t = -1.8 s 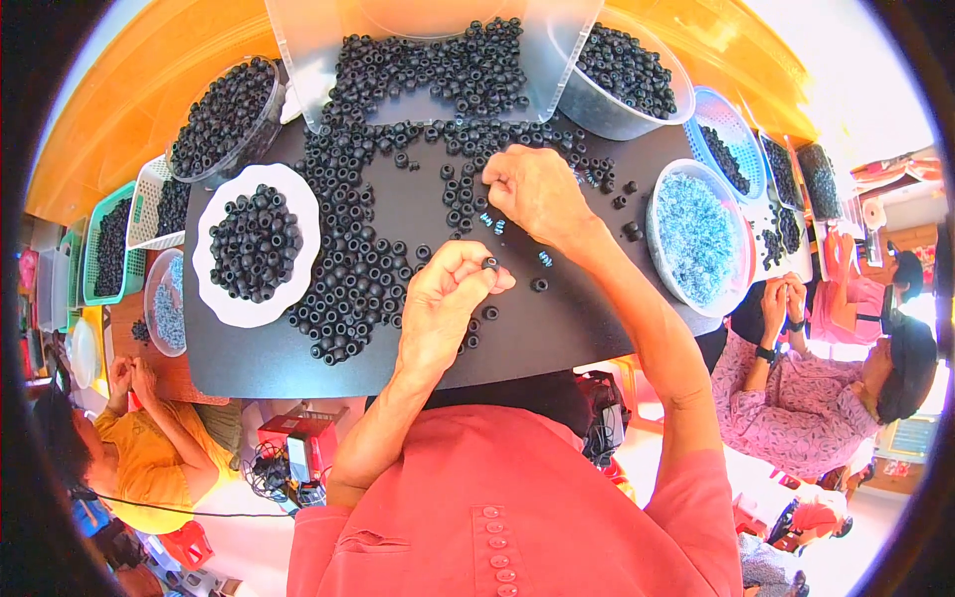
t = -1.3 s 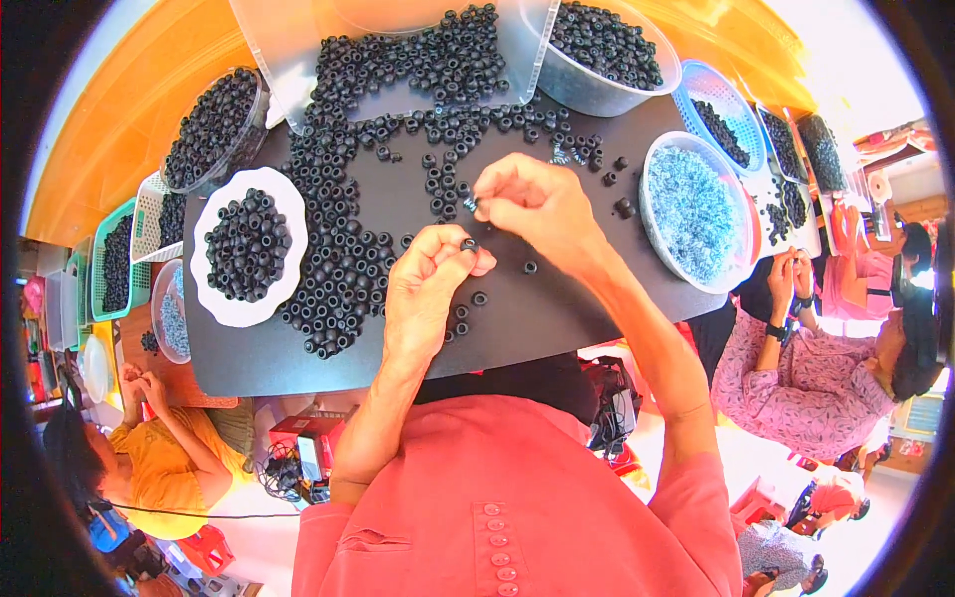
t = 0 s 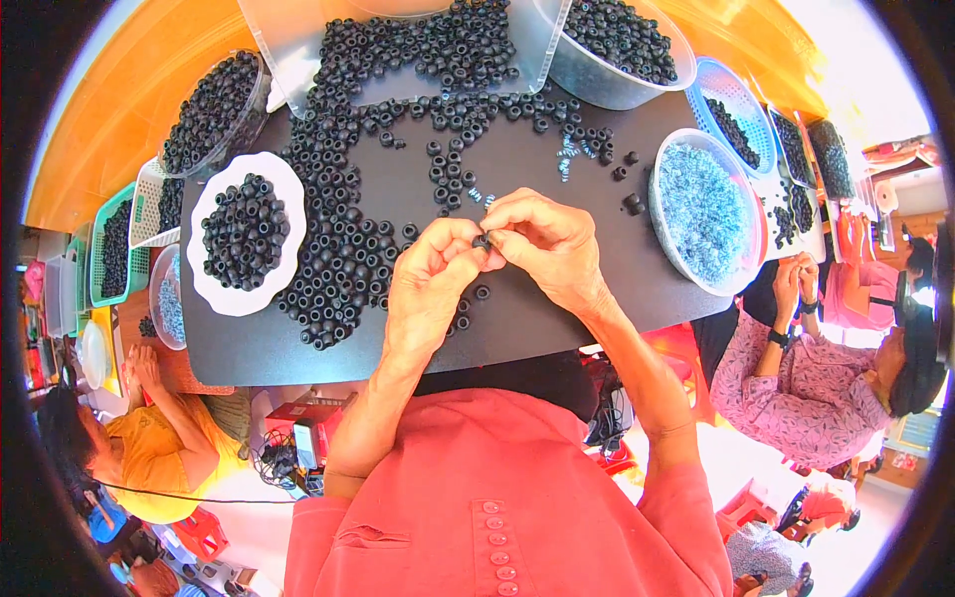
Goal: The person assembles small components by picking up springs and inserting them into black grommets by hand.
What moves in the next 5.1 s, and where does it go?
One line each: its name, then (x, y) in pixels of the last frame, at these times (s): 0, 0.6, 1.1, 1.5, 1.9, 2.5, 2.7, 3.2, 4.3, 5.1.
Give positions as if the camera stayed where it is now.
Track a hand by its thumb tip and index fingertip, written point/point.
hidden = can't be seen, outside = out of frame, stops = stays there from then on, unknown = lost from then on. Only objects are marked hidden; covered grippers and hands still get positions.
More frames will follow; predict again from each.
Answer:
right hand: (496, 240)/(486, 227) (493, 249)/(479, 221) (485, 258)/(477, 227) (483, 256)/(475, 231) (490, 257)/(484, 230) (585, 105)/(581, 88) (569, 124)/(549, 108) (478, 141)/(456, 127) (588, 144)/(576, 135) (521, 170)/(509, 144)

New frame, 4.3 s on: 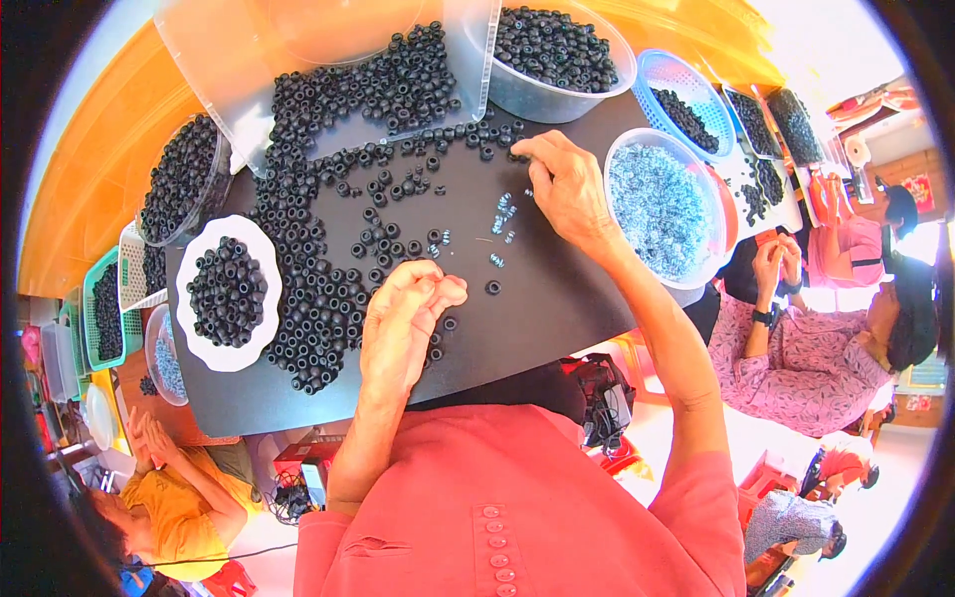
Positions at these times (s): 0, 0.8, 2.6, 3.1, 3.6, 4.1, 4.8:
black grommet: hidden (463, 190) (435, 273) (437, 275) (424, 271) (429, 273) (439, 278)
small blue metal spring: hidden hidden (461, 197) (436, 273) (424, 268) (428, 270) hidden
right hand: (535, 163)/(522, 157) (472, 201)/(456, 178) (468, 201)/(460, 189) (454, 275)/(436, 266) (459, 235)/(448, 220) (453, 209)/(445, 201) (463, 275)/(442, 268)

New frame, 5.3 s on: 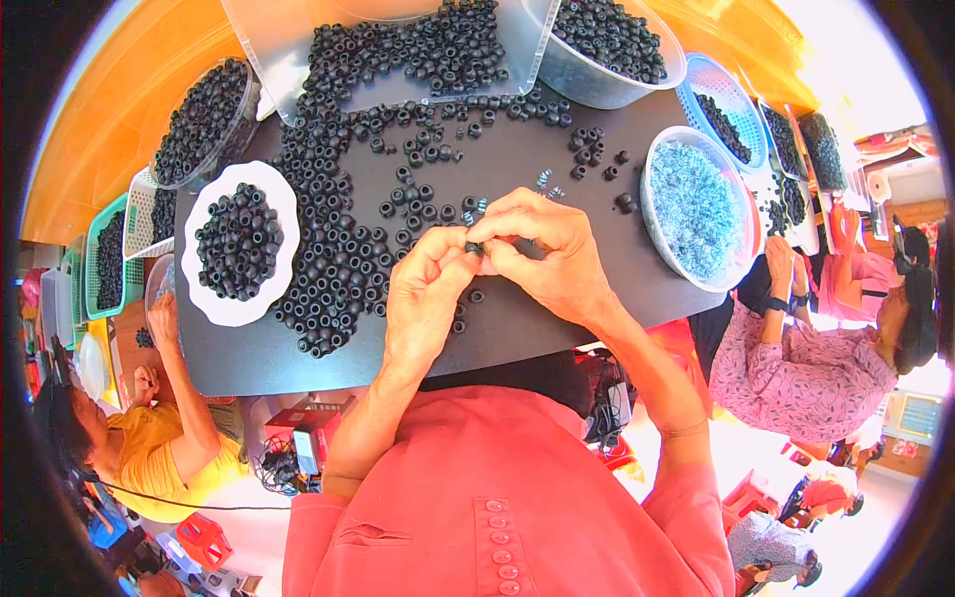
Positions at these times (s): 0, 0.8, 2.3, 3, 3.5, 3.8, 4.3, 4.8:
left hand: (469, 256)/(480, 240) (471, 254)/(483, 239) (473, 258)/(491, 246) (479, 260)/(484, 246) (474, 257)/(489, 234) (474, 250)/(493, 234) (470, 255)/(487, 239) (478, 254)/(497, 253)
right hand: (493, 247)/(478, 235) (492, 253)/(480, 235) (491, 265)/(484, 232) (497, 258)/(491, 236) (490, 267)/(482, 233) (490, 258)/(488, 226) stops

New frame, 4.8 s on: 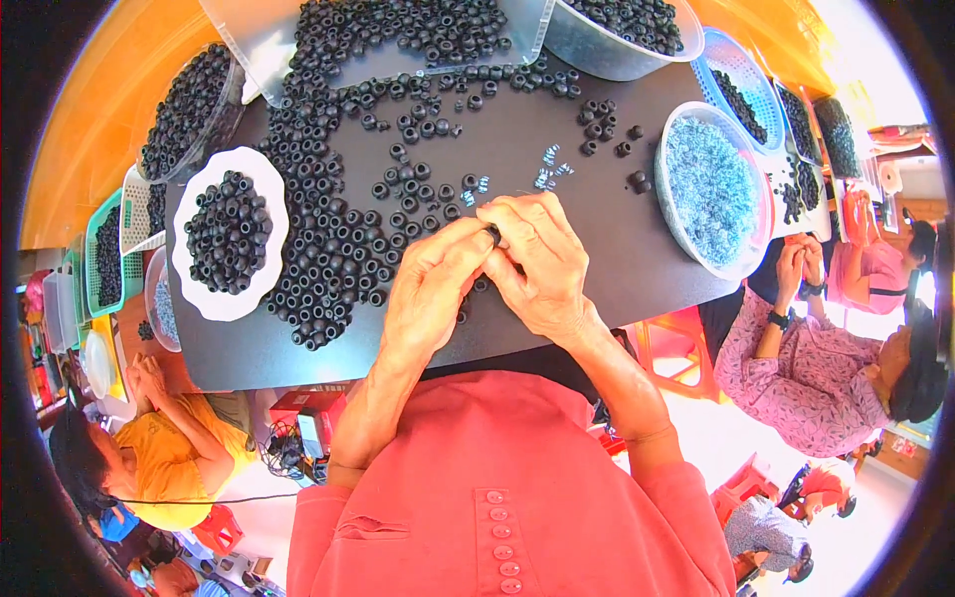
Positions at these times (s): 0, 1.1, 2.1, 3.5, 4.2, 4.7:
black grommet: hidden hidden (454, 129) (458, 219) (370, 205) (365, 214)
left hand: (480, 239)/(501, 237) (458, 230)/(490, 232) (475, 235)/(495, 233) (451, 230)/(457, 206) (363, 219)/(367, 195) (362, 226)/(367, 204)
right hand: (489, 245)/(489, 208) (502, 233)/(506, 212) (455, 142)/(449, 120) (558, 162)/(550, 154) (528, 192)/(518, 184) (470, 230)/(454, 212)

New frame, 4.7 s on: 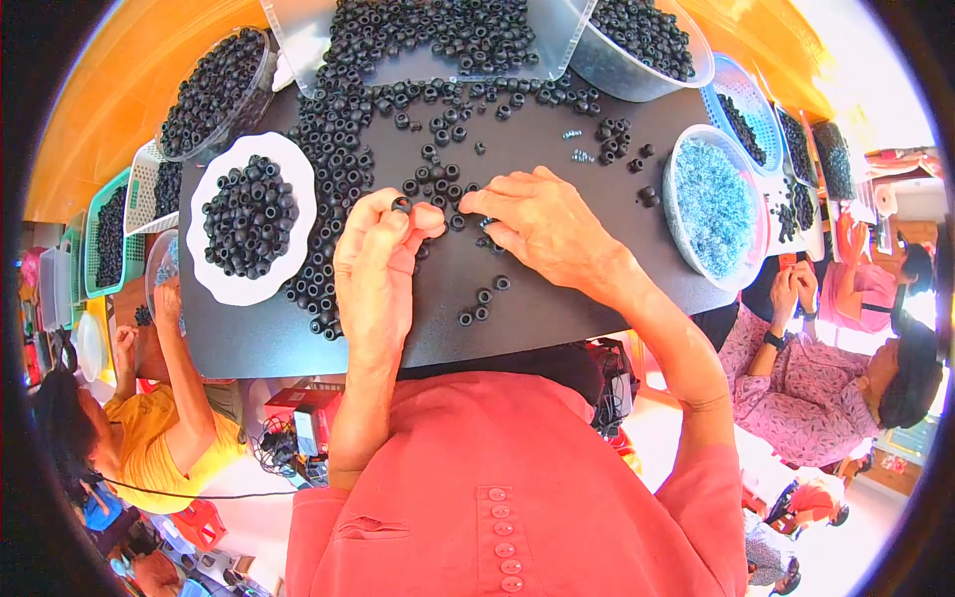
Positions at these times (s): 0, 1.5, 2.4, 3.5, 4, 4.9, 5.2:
black grommet: (400, 206) (490, 228) (477, 225) (486, 232) (486, 229) (487, 241) (608, 95)
small blue metal spring: (486, 222) (506, 205) (477, 222) hidden hidden hidden hidden
left hand: (396, 217)/(402, 196) (487, 236)/(492, 225) (472, 233)/(482, 218) (482, 240)/(493, 226) (473, 236)/(489, 222) (470, 245)/(489, 233) (470, 239)/(493, 231)
right hand: (494, 231)/(479, 213) (518, 208)/(511, 197) (495, 145)/(486, 132) (507, 233)/(494, 219) (497, 246)/(486, 216) (487, 253)/(488, 222) (603, 115)/(612, 93)

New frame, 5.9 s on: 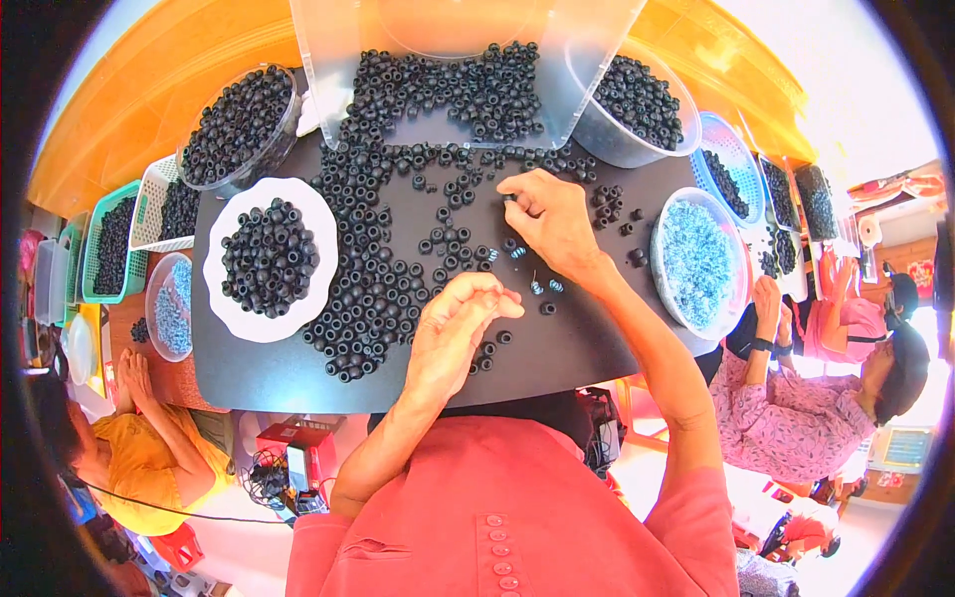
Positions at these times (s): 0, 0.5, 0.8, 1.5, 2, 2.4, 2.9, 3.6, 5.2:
black grommet: (509, 197) (484, 278) (483, 282) (488, 290) (492, 293) (494, 292) (490, 290) (488, 285) (483, 285)
left hand: (489, 297)/(502, 290) (479, 285)/(478, 260) (482, 291)/(487, 272) (484, 298)/(495, 284) (487, 300)/(499, 288) (489, 301)/(500, 287) (487, 297)/(496, 287) (484, 294)/(494, 280) (478, 295)/(491, 281)
right hand: (515, 209)/(508, 189) (496, 277)/(485, 269) (500, 279)/(494, 269) (582, 233)/(580, 217) (564, 233)/(559, 221) (562, 227)/(557, 219) (484, 224)/(480, 210) (495, 229)/(485, 216) (500, 220)/(494, 209)

